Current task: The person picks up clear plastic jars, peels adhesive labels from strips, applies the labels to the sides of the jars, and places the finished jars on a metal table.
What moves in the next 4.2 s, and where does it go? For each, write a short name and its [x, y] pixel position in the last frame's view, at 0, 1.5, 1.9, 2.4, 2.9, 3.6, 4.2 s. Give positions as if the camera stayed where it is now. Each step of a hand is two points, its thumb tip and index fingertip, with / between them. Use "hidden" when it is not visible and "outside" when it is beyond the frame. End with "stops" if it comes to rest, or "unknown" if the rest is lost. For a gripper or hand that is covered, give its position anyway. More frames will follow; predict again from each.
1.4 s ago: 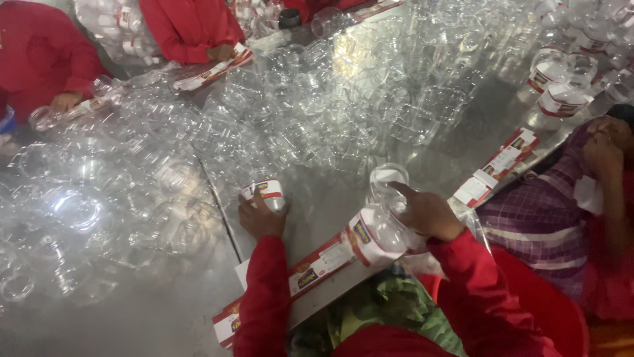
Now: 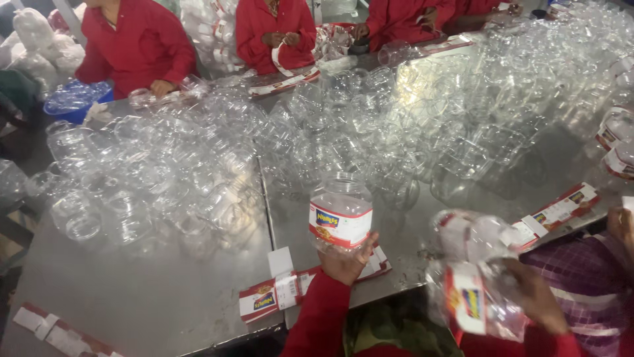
red and white label strip: hidden [323, 279] [366, 254] [375, 307] [385, 311] [356, 295] [397, 335]
left hand: [322, 226]/[350, 215] [339, 287]/[331, 287] [363, 265]/[361, 272] [403, 316]/[397, 306] [385, 309]/[389, 292] [328, 272]/[325, 264] [395, 331]/[392, 322]
right hand: [493, 282]/[492, 260] [408, 316]/[398, 285] [414, 307]/[411, 275] [415, 294]/[414, 279] [423, 294]/[421, 285] [397, 317]/[391, 312] [402, 305]/[403, 301]

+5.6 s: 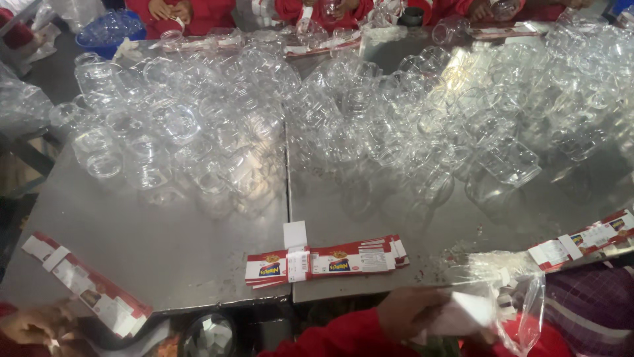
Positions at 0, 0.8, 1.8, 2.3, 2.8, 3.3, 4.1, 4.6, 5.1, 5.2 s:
red and white label strip: [462, 315] [532, 285] [463, 307] [401, 326] [396, 323] [393, 323] [395, 303] [390, 269] [396, 290] [396, 295]
clear plastic jar: hidden hidden [378, 299] [384, 311] [384, 310] [384, 310] [392, 301] [381, 251] [388, 284] [390, 287]
left hand: [430, 311]/[439, 301] [310, 171]/[294, 142] [376, 266]/[371, 261] [365, 320]/[361, 313] [363, 316]/[356, 311] [366, 317]/[361, 311] [368, 295]/[371, 259] [351, 256]/[351, 245] [370, 283]/[365, 271] [371, 285]/[367, 275]
right hand: [440, 297]/[433, 286] [533, 290]/[528, 293] [485, 300]/[480, 302] [423, 325]/[424, 330] [416, 315]/[424, 321] [416, 320]/[426, 326] [410, 300]/[405, 287] [411, 297]/[409, 284] [419, 297]/[415, 285] [415, 295]/[414, 285]

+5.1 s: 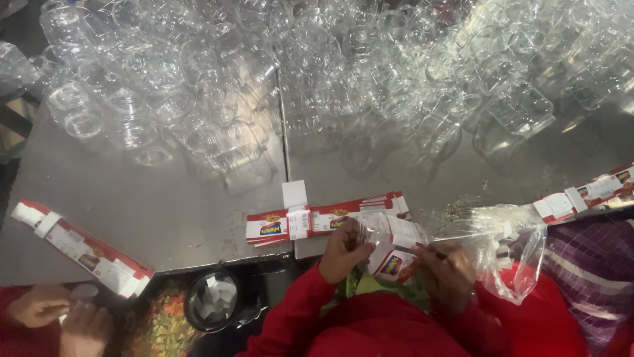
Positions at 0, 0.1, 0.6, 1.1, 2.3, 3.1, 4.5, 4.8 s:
red and white label strip: [398, 254] [399, 258] [414, 297] hidden hidden hidden hidden hidden
clear plastic jar: [390, 248] [393, 251] [412, 276] hidden hidden hidden hidden hidden
red and white label strip: hidden hidden hidden [347, 217] [388, 242] [407, 255] [375, 264] [386, 254]
left hand: [372, 247]/[367, 236] [374, 249]/[369, 240] [400, 271]/[401, 259] [355, 229]/[351, 227] [404, 249]/[399, 247] [390, 253]/[389, 238] [389, 264]/[393, 256] [385, 261]/[390, 249]
right hand: [422, 260]/[418, 248] [418, 257]/[417, 248] [405, 287]/[406, 234] [454, 272]/[456, 257] [422, 256]/[429, 224] [468, 250]/[463, 237] [403, 258]/[402, 248] [435, 238]/[429, 239]

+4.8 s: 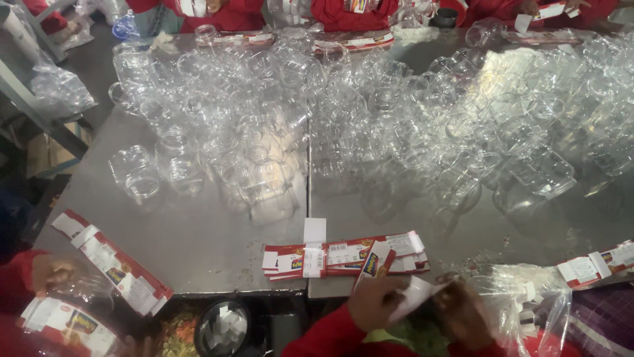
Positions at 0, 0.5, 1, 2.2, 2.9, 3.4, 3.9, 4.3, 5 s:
red and white label strip: [401, 293] [375, 276] [413, 322] [396, 302] [473, 333] [523, 295] [514, 298] [464, 337] [411, 325]
clear plastic jar: hidden hidden hidden hidden hidden [324, 155] [380, 236] [399, 307] [399, 311]
left hand: [400, 299]/[407, 287] [337, 243]/[340, 242] [410, 322]/[407, 311] [387, 299]/[394, 280] [444, 313]/[458, 303] [321, 182]/[309, 166] [370, 224]/[371, 210] [395, 297]/[396, 275] [384, 318]/[376, 309]
right hand: [453, 282]/[446, 283] [423, 321]/[414, 316] [425, 300]/[427, 297] [488, 295]/[491, 289] [473, 298]/[471, 292] [513, 299]/[510, 289] [527, 309]/[527, 309] [482, 329]/[477, 325] [435, 321]/[432, 322]

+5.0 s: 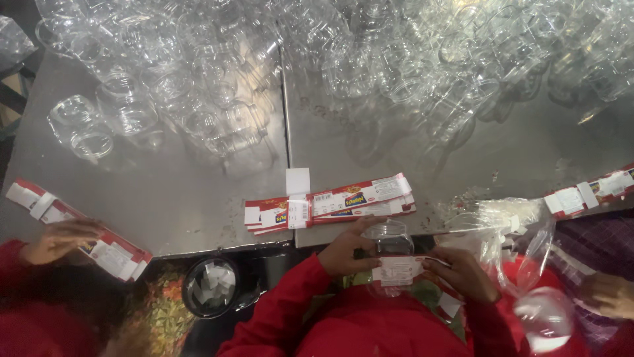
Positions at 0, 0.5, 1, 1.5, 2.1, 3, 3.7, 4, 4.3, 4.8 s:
red and white label strip: [404, 272] [402, 262] [393, 224] [407, 246] [420, 289] hidden hidden hidden hidden hidden
clear plastic jar: [392, 260] [401, 259] [386, 207] [397, 241] [415, 266] hidden hidden hidden hidden hidden
red and white label strip: hidden hidden hidden hidden [344, 200] [362, 201] [388, 257] [382, 245] [389, 237] [369, 235]
left hand: [378, 268]/[370, 260] [375, 253]/[373, 220] [360, 217]/[357, 206] [383, 248]/[377, 233] [411, 274]/[406, 260] [361, 206]/[354, 206] [409, 266]/[407, 259] [404, 254]/[407, 242] [394, 251]/[396, 242] [315, 195]/[317, 177]
right hand: [427, 265]/[425, 266] [419, 252]/[413, 239] [417, 256]/[416, 243] [424, 254]/[424, 246] [413, 280]/[416, 230] [444, 266]/[446, 249] [422, 248]/[419, 235] [416, 251]/[417, 242] [455, 233]/[447, 236] [422, 271]/[417, 271]

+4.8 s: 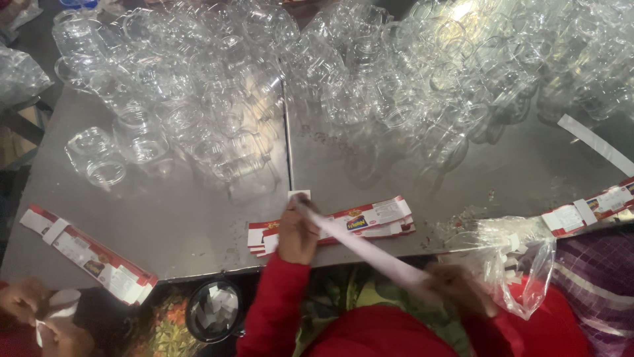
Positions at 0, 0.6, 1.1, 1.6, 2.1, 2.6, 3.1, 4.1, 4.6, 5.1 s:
red and white label strip: [369, 253] [401, 291] [388, 270] [410, 269] [456, 276] [525, 268] [500, 264] [391, 289] [392, 275] [387, 245]
clear plastic jar: hidden hidden hidden hidden hidden [355, 114] [395, 214] [381, 279] [391, 274] [382, 225]
left hand: [315, 214]/[316, 197] [405, 281]/[404, 271] [385, 262]/[390, 247] [397, 266]/[409, 250] [392, 184]/[394, 171] [361, 139]/[361, 125] [392, 190]/[399, 178] [364, 287]/[357, 278] [364, 268]/[363, 235] [352, 235]/[346, 222]
right hand: [425, 288]/[419, 289] [420, 267]/[420, 259] [474, 252]/[467, 252] [504, 251]/[504, 244] [471, 266]/[467, 264] [526, 271]/[522, 266] [505, 267]/[502, 277] [414, 283]/[417, 286] [413, 270]/[405, 254] [414, 277]/[409, 262]

